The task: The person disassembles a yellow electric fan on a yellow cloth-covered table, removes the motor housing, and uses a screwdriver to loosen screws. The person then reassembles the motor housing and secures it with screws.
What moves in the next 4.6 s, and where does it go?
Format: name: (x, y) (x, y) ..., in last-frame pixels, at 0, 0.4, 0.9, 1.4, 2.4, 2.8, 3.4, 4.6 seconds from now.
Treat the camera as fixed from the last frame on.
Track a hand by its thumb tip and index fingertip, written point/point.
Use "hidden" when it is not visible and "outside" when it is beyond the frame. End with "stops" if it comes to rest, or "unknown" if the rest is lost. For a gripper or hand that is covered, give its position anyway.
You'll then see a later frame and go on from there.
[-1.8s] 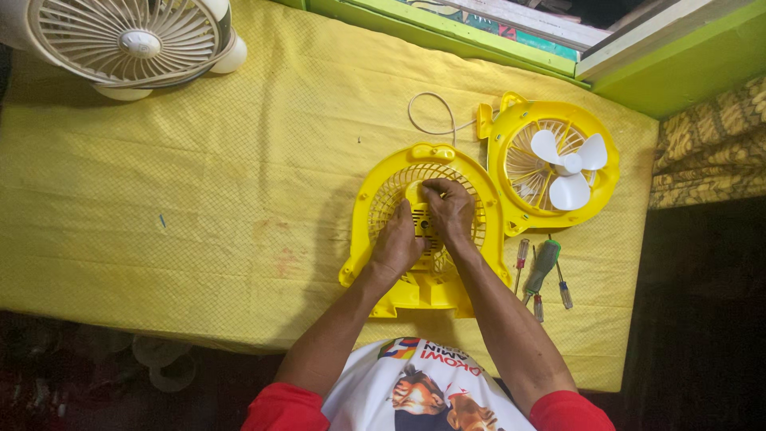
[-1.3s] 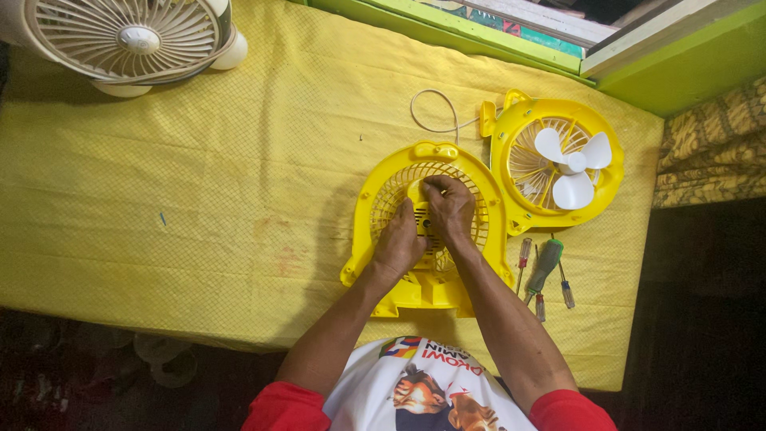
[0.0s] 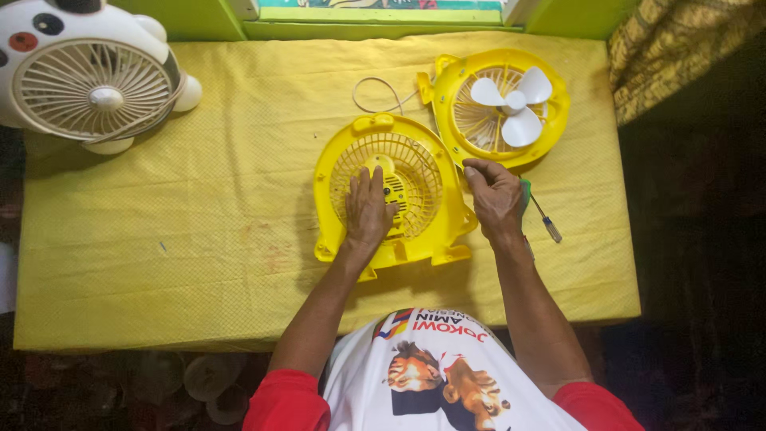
left hand: (395, 210)/(377, 169) (428, 220)/(422, 207) (435, 277)/(439, 219) (423, 285)/(417, 230) (413, 222)/(409, 211) (368, 206)/(360, 180) (370, 209)/(355, 170) (381, 208)/(363, 170)
right hand: (470, 170)/(468, 162) (516, 198)/(514, 191) (484, 228)/(481, 223) (478, 225)/(475, 220) (454, 207)/(453, 208) (474, 203)/(470, 204) (449, 215)/(449, 206) (402, 237)/(401, 232)

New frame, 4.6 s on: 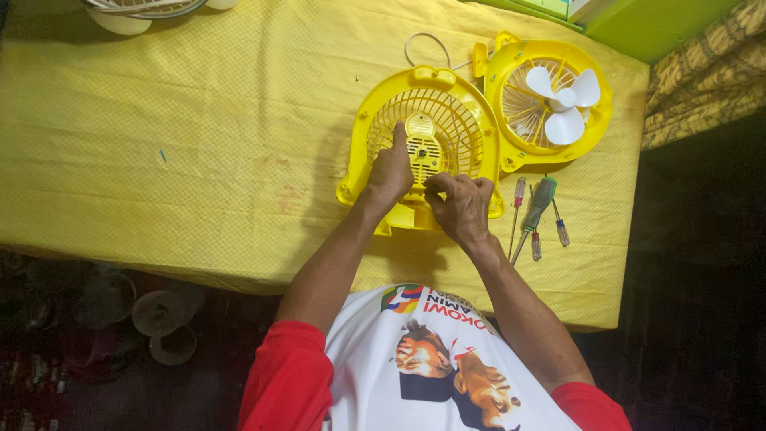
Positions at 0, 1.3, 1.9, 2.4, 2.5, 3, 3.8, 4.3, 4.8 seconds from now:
left hand: (405, 163)/(398, 120) (404, 166)/(398, 125) (410, 170)/(398, 128) (406, 169)/(399, 128) (405, 167)/(399, 128) (400, 168)/(394, 129) (385, 187)/(376, 159) (414, 183)/(425, 153) (428, 183)/(430, 142)
right hand: (428, 194)/(429, 188) (423, 197)/(419, 187) (419, 198)/(409, 190) (417, 198)/(406, 191) (417, 197)/(406, 189) (435, 188)/(432, 185) (472, 169)/(469, 168) (455, 182)/(454, 169) (448, 187)/(448, 171)

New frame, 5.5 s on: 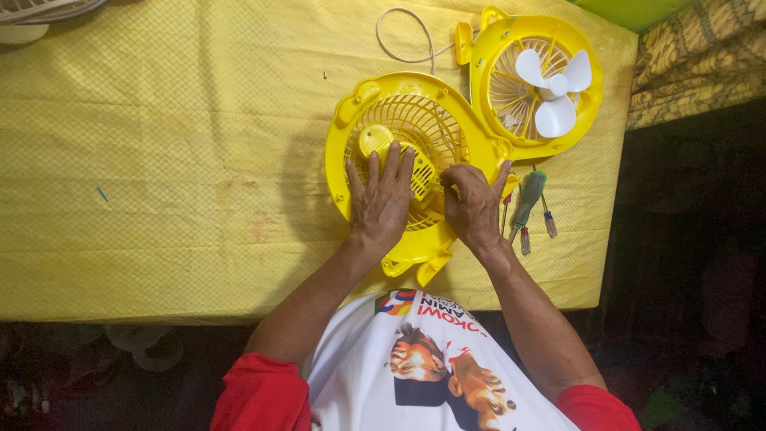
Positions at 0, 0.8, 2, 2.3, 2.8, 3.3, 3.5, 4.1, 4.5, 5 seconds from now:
yellow fan grille housing with motor cover: (409, 168) (416, 153) (405, 184) (408, 189) (408, 191) (406, 187) (405, 186) (406, 178) stops
left hand: (407, 193)/(408, 150) (410, 195)/(410, 150) (402, 223)/(415, 151) (402, 219)/(418, 153) (401, 217)/(419, 153) (397, 214)/(418, 154) (397, 213)/(417, 152) (394, 208)/(419, 158) (396, 207)/(418, 157) (400, 212)/(420, 157)
right hand: (448, 188)/(444, 179) (479, 183)/(475, 173) (480, 215)/(484, 205) (469, 224)/(472, 215) (464, 221)/(466, 214) (463, 215)/(466, 206) (453, 215)/(456, 208) (474, 197)/(477, 188) (461, 195)/(463, 187) (528, 186)/(531, 178)

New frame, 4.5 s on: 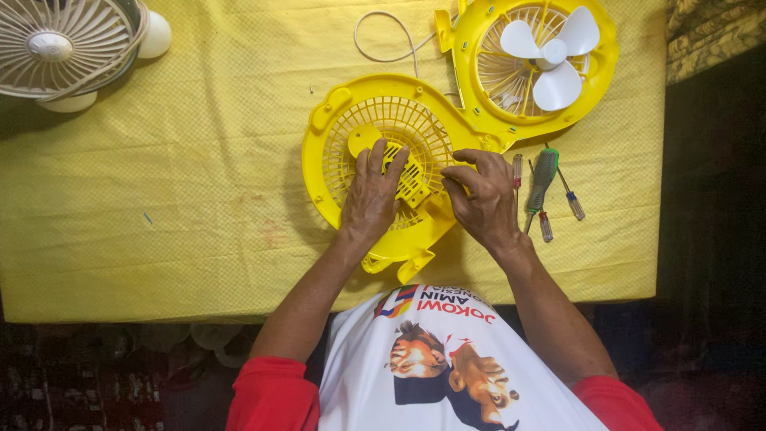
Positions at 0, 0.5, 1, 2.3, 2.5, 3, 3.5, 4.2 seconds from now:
yellow fan grille housing with motor cover: (393, 170) (390, 170) (399, 187) (410, 193) (410, 193) (410, 193) (410, 193) (399, 191)
short screwdriver with clear and red handle: (542, 215) hidden hidden (521, 218) (520, 216) (560, 221) (580, 219) (472, 200)
left hand: (393, 202)/(403, 150) (396, 206)/(404, 149) (465, 228)/(465, 218) (532, 241)/(530, 227) (531, 244)/(533, 227) (531, 251)/(532, 230) (465, 209)/(472, 190) (411, 212)/(417, 178)
right hand: (446, 182)/(446, 173) (516, 164)/(518, 155) (554, 223)/(551, 218) (543, 246)/(552, 232) (542, 244)/(547, 233) (598, 252)/(594, 241) (632, 260)/(658, 248) (479, 221)/(487, 208)

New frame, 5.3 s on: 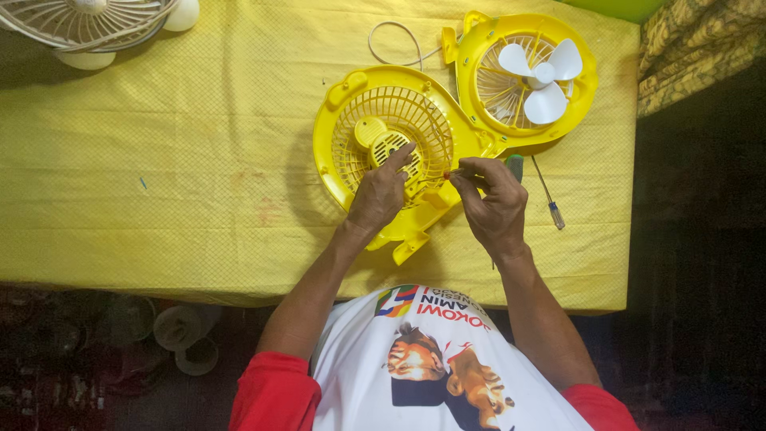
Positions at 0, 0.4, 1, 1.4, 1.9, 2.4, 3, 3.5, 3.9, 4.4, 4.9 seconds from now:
yellow fan grille housing with motor cover: (396, 153) (398, 156) (397, 150) (397, 146) (399, 141) stops
short screwdriver with clear and red handle: (449, 175) (465, 176) (450, 171) (456, 165) (457, 160) stops
left hand: (404, 176)/(409, 142) (405, 176)/(411, 145) (409, 171)/(415, 140) (408, 164)/(416, 132) (410, 159)/(417, 127) (409, 157)/(417, 125) (407, 160)/(415, 128) stops
right hand: (454, 176)/(461, 163) (474, 174)/(482, 161) (456, 173)/(463, 158) (464, 168)/(472, 154) stops

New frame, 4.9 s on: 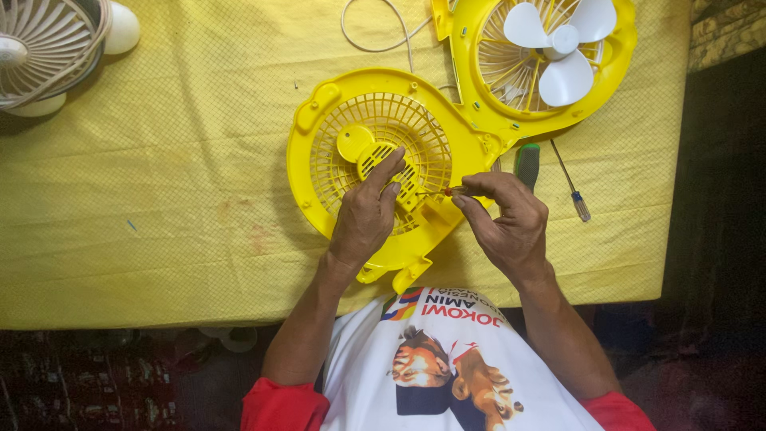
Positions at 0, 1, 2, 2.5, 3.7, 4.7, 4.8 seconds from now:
yellow fan grille housing with motor cover: (383, 165) (383, 165) (383, 164) (382, 165) (384, 164) (394, 188) (394, 188)
short screwdriver with clear and red handle: (449, 192) (447, 193) (446, 193) (448, 196) (450, 192) (554, 236) (566, 238)
left hand: (394, 187)/(398, 150) (396, 187)/(399, 150) (397, 187)/(402, 151) (393, 187)/(398, 150) (395, 186)/(398, 149) (448, 223)/(457, 189) (463, 228)/(473, 197)
right hand: (459, 197)/(467, 182) (458, 200)/(467, 184) (456, 201)/(465, 185) (457, 202)/(466, 188) (459, 201)/(468, 185) (573, 237)/(594, 226) (586, 239)/(605, 229)

